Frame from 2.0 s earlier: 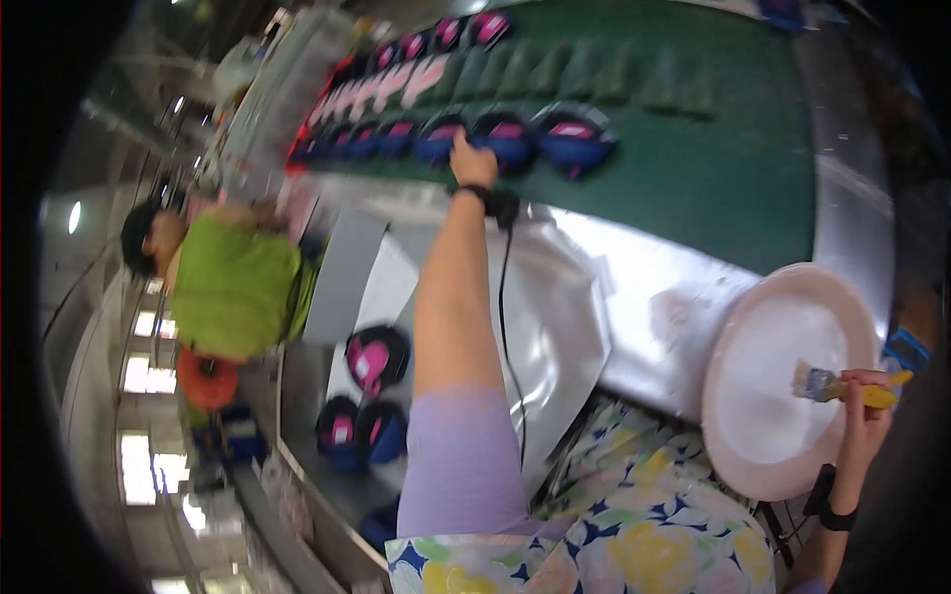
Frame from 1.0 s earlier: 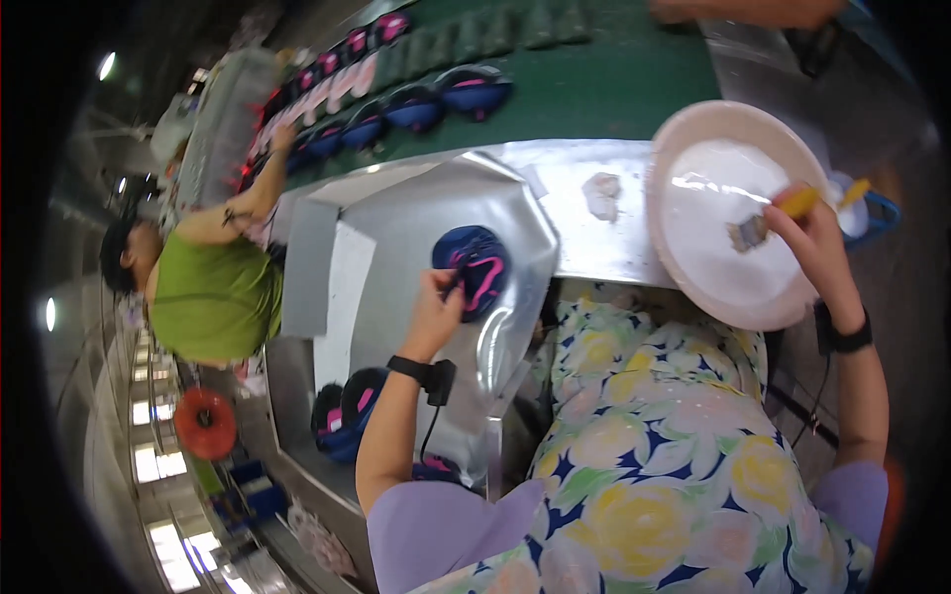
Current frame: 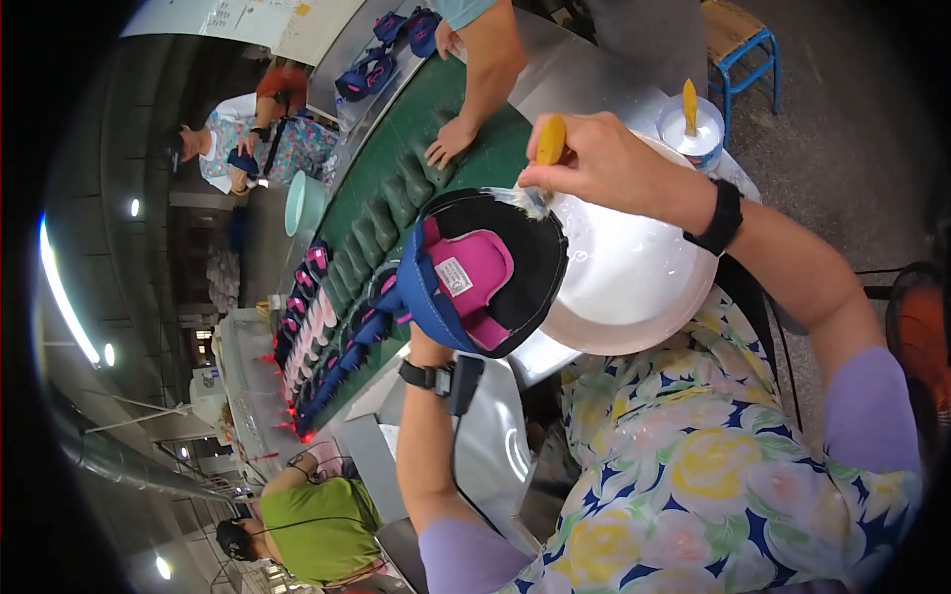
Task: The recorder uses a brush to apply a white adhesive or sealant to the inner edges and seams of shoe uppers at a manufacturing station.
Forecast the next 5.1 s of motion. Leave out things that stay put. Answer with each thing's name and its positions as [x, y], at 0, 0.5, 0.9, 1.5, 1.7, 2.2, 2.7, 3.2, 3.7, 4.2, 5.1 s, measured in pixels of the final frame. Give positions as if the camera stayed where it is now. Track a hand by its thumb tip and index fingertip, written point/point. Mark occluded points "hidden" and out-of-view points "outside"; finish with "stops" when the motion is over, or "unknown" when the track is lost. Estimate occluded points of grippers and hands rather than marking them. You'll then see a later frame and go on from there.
yellow-handled glue brush: [544, 163] [556, 222] [545, 255] [553, 251] [531, 260] [568, 226] [550, 306] [528, 288] [647, 212] [621, 210] [639, 223]
navy shoe upper with pink lining: [481, 272] [459, 245] [520, 329] [524, 343] [508, 314] [525, 331] [446, 299] [420, 281] [399, 279] [386, 294] [386, 294]
navy shoe upper with pink lining: [447, 538] [447, 538] [447, 538] [447, 538] [447, 538] [447, 538] [447, 538] [447, 538] [447, 538] [447, 538] [452, 440]
left hand: [461, 298]/[440, 267] [439, 270]/[398, 252] [475, 293]/[495, 268] [469, 289]/[503, 269] [476, 283]/[513, 266] [457, 297]/[472, 271] [425, 303]/[403, 271] [414, 305]/[405, 272] [410, 292]/[401, 289] [453, 535]/[442, 543] [470, 453]/[467, 432]
right hand: [529, 182]/[541, 163] [535, 221]/[551, 221] [548, 278]/[552, 256] [554, 272]/[556, 252] [536, 284]/[535, 262] [552, 266]/[561, 246] [552, 329]/[549, 307] [528, 310]/[529, 288] [646, 212]/[643, 201] [624, 185]/[631, 187] [636, 219]/[638, 212]

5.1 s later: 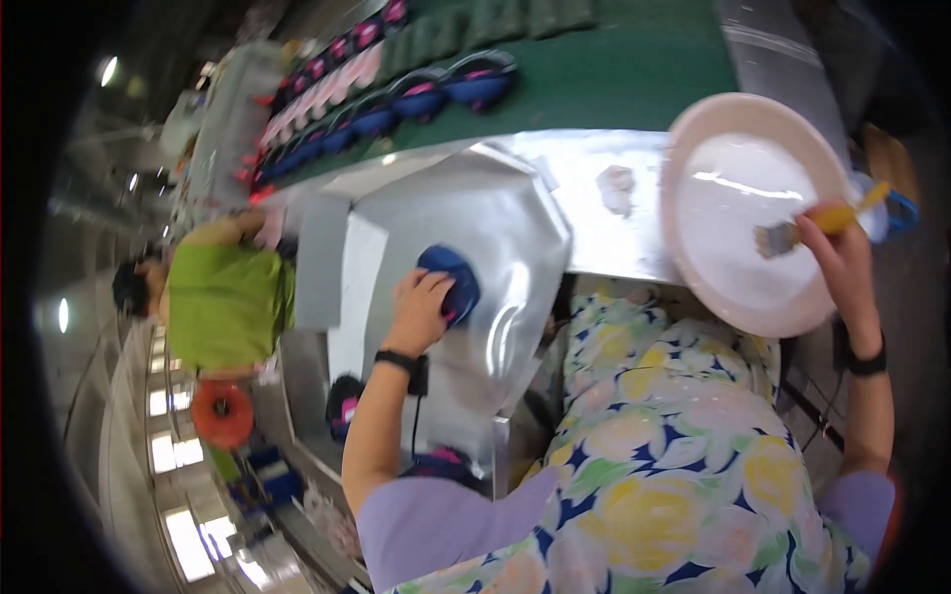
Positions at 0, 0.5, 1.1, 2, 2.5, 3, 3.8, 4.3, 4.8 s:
yellow-handled glue brush: [802, 229] [726, 216] [814, 149] [804, 193] [799, 172] [801, 188] [803, 225] [793, 189] [775, 212]
navy shoe upper with pink lining: [447, 285] [516, 175] [731, 137] [753, 216] [763, 223] [686, 174] [476, 87] stops
left hand: [438, 307]/[450, 282] [451, 178]/[460, 156] [606, 105]/[605, 79] [642, 165]/[656, 172] [612, 152]/[629, 156] [546, 151]/[556, 141] [466, 118]/[458, 109] [264, 206]/[259, 210] [359, 429]/[380, 444]
right hand: [805, 223]/[807, 220] [726, 238]/[728, 220] [803, 143]/[813, 152] [797, 212]/[804, 194] [780, 185]/[787, 177] [787, 202]/[798, 188] [803, 224]/[807, 216] [813, 165]/[810, 179] [798, 181]/[794, 190]

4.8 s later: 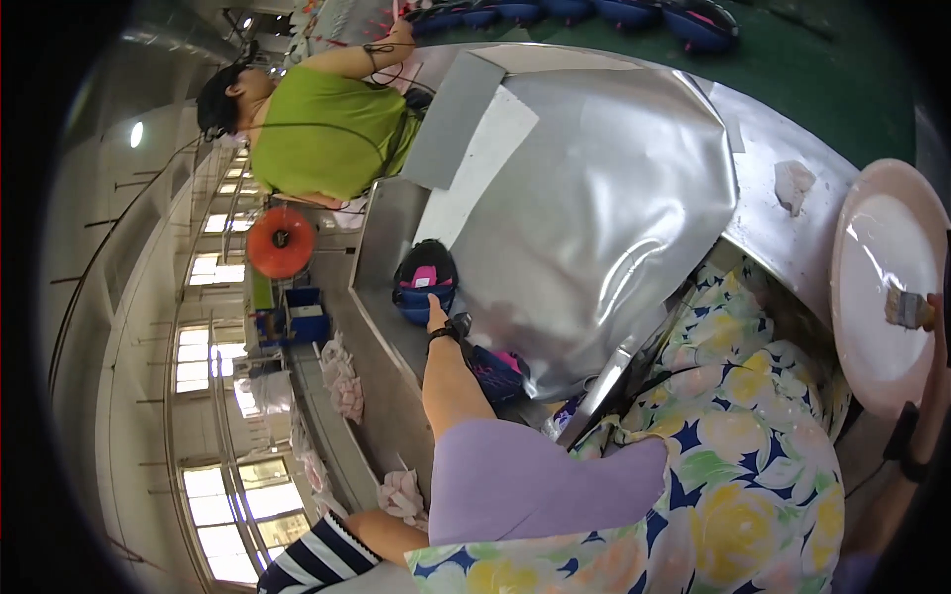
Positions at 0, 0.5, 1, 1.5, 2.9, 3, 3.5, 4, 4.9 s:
yellow-handled glue brush: [915, 310] [917, 321] [902, 306] [869, 281] hidden hidden [939, 299] hidden [934, 360]
navy shoe upper with pink lining: [425, 282] [440, 247] [671, 173] [788, 161] hidden hidden hidden hidden [720, 14]
left hand: [423, 292]/[435, 314] [459, 207]/[454, 208] [623, 206]/[632, 183] [660, 124]/[670, 89] unknown
right hand: [942, 300]/[934, 304] [917, 311]/[918, 311] [906, 298]/[907, 298] [861, 300]/[869, 288] unknown

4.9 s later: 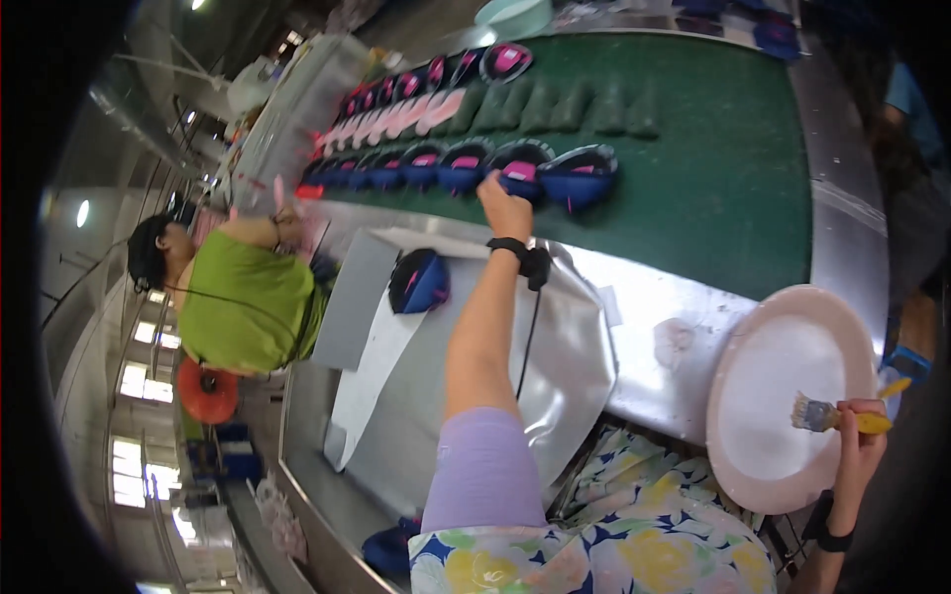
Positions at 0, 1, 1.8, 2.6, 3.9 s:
yellow-handled glue brush: [838, 419] [771, 367] [856, 369] [849, 397] [803, 422]
navy shoe upper with pink lining: [419, 281] [499, 369] [709, 353] [716, 341] [711, 424]
left hand: [502, 202]/[488, 176] [479, 383]/[503, 356] [638, 303]/[650, 263] [665, 312]/[692, 273] [661, 387]/[664, 325]
right hand: [843, 413]/[847, 408] [761, 371]/[764, 365] [842, 383]/[849, 364] [835, 405]/[845, 397] [791, 439]/[805, 424]

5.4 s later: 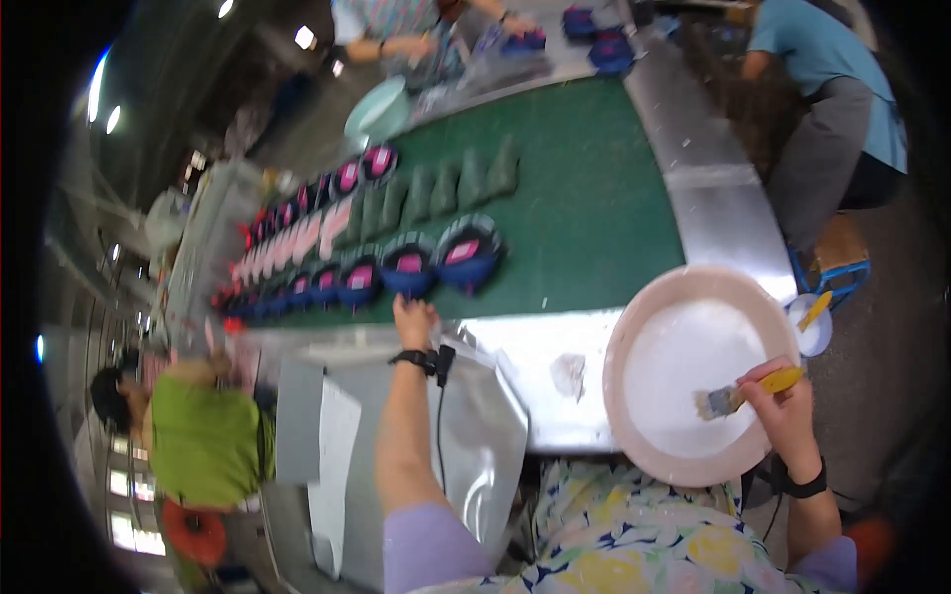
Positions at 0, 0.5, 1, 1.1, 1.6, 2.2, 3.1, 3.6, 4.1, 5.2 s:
yellow-handled glue brush: [747, 392] [724, 402] [734, 400] [726, 412] [756, 399] [662, 371] [734, 334] [733, 364] [688, 404] [691, 413]
navy shoe upper with pink lining: hidden outside [407, 504] [429, 465] [397, 431] [419, 370] [600, 352] [590, 340] [581, 435] hidden
left hand: [420, 303]/[399, 293] [393, 574]/[370, 563] [398, 507]/[405, 475] [406, 464]/[423, 436] [410, 419]/[401, 406] [404, 343]/[410, 321] [553, 325]/[547, 285] [536, 331]/[529, 290] [575, 380]/[598, 371] unknown
right hand: [747, 390]/[751, 383] [746, 375]/[747, 376] [741, 389]/[738, 384] [728, 404]/[729, 397] [752, 396]/[756, 390] [655, 382]/[664, 375] [721, 336]/[729, 331] [717, 373]/[716, 357] [678, 418]/[682, 403] [677, 423]/[687, 407]

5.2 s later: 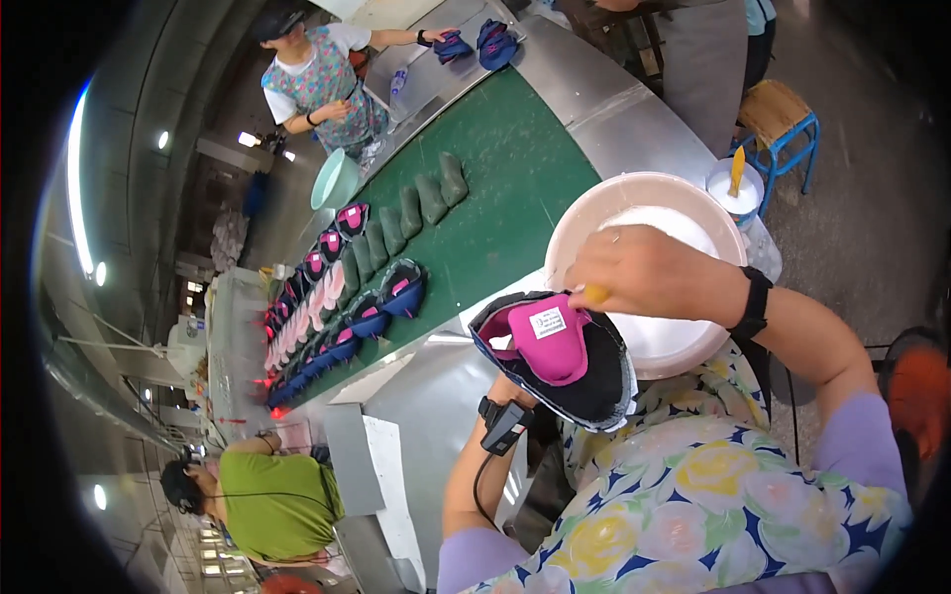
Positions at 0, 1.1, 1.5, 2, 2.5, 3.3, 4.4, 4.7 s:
yellow-handled glue brush: [591, 296] [614, 268] [591, 353] [667, 251] [690, 261] [714, 230] [725, 243] [717, 253]
navy shoe upper with pink lining: hidden hidden hidden [461, 307] [412, 273] stops
right hand: [583, 308]/[583, 291] [594, 293]/[611, 273] [585, 362]/[594, 349] [661, 245]/[669, 242] [692, 240]/[693, 245] [742, 199]/[722, 214] [725, 205]/[681, 212] [713, 213]/[669, 222]

